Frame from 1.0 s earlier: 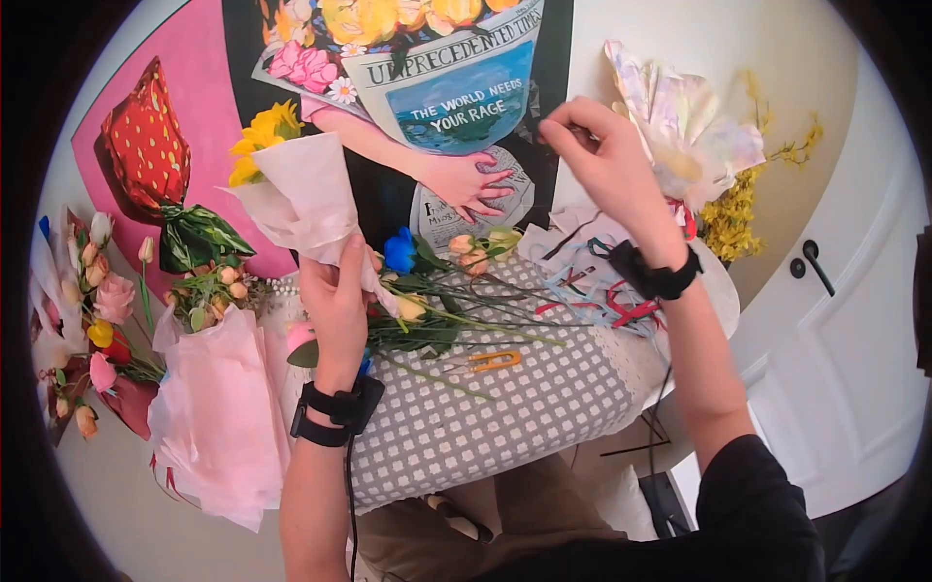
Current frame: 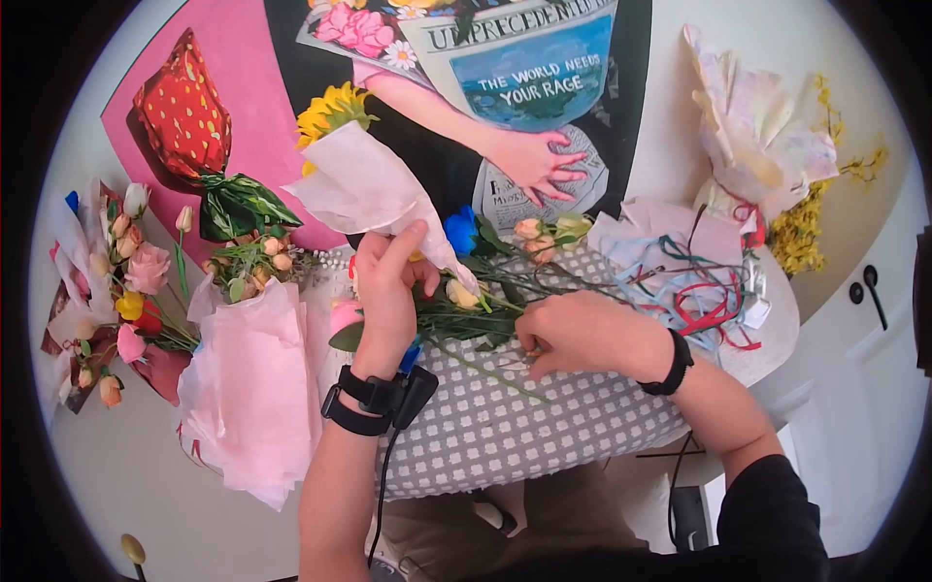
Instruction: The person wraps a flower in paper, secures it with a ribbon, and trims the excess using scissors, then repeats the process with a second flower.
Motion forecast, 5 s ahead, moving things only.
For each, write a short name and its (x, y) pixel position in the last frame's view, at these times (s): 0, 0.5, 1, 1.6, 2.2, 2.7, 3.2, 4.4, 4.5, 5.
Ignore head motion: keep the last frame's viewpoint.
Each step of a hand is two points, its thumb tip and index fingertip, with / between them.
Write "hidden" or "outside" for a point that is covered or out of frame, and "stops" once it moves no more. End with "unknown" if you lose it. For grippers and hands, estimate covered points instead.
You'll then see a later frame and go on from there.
sunflower wrapped in pale pink paper: (370, 189) (386, 187) (447, 167) (534, 171) (469, 181) (400, 180) (384, 182) (423, 162) (417, 154) (420, 153)
orange thread snips: (527, 356) (528, 291) (545, 275) (551, 258) (544, 272) (548, 256) (526, 284) (544, 273) stops
left hand: (414, 224)/(420, 228) (413, 221)/(421, 223) (468, 231)/(445, 226) (477, 235)/(484, 244) (461, 235)/(476, 248) (430, 227)/(458, 231) (421, 228)/(450, 232) (480, 259)/(476, 222) (473, 254)/(468, 214) (476, 254)/(460, 200)
right hand: (539, 373)/(543, 345) (528, 309)/(523, 294) (496, 303)/(505, 292) (518, 274)/(512, 284) (504, 283)/(497, 277) (542, 240)/(510, 258) (522, 264)/(513, 303) (534, 246)/(528, 297) stops

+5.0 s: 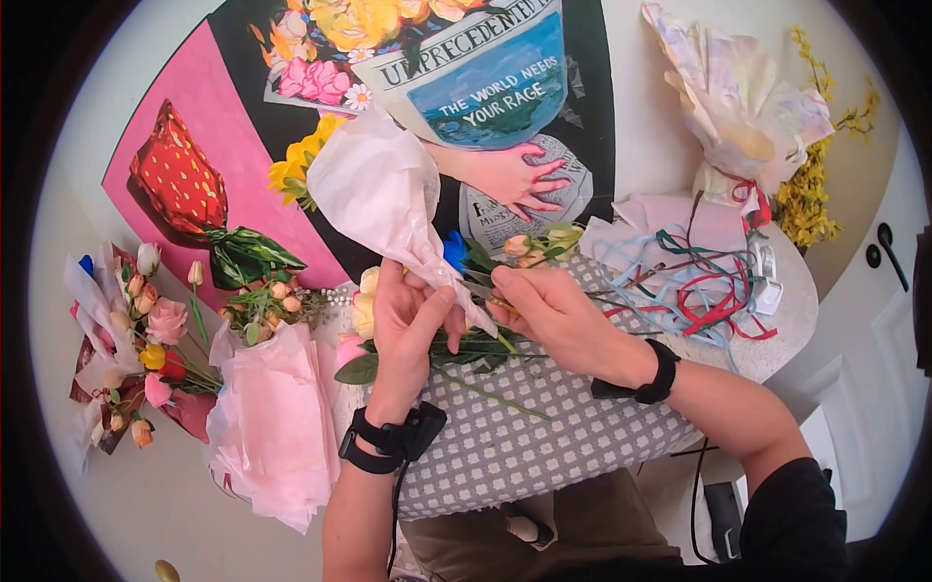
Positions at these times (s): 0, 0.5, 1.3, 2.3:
left hand: (446, 285)/(428, 234) (459, 285)/(436, 244) (467, 296)/(442, 255) (475, 299)/(449, 253)
right hand: (500, 269)/(505, 320) (508, 260)/(511, 317) (510, 259)/(513, 314) (506, 266)/(518, 306)

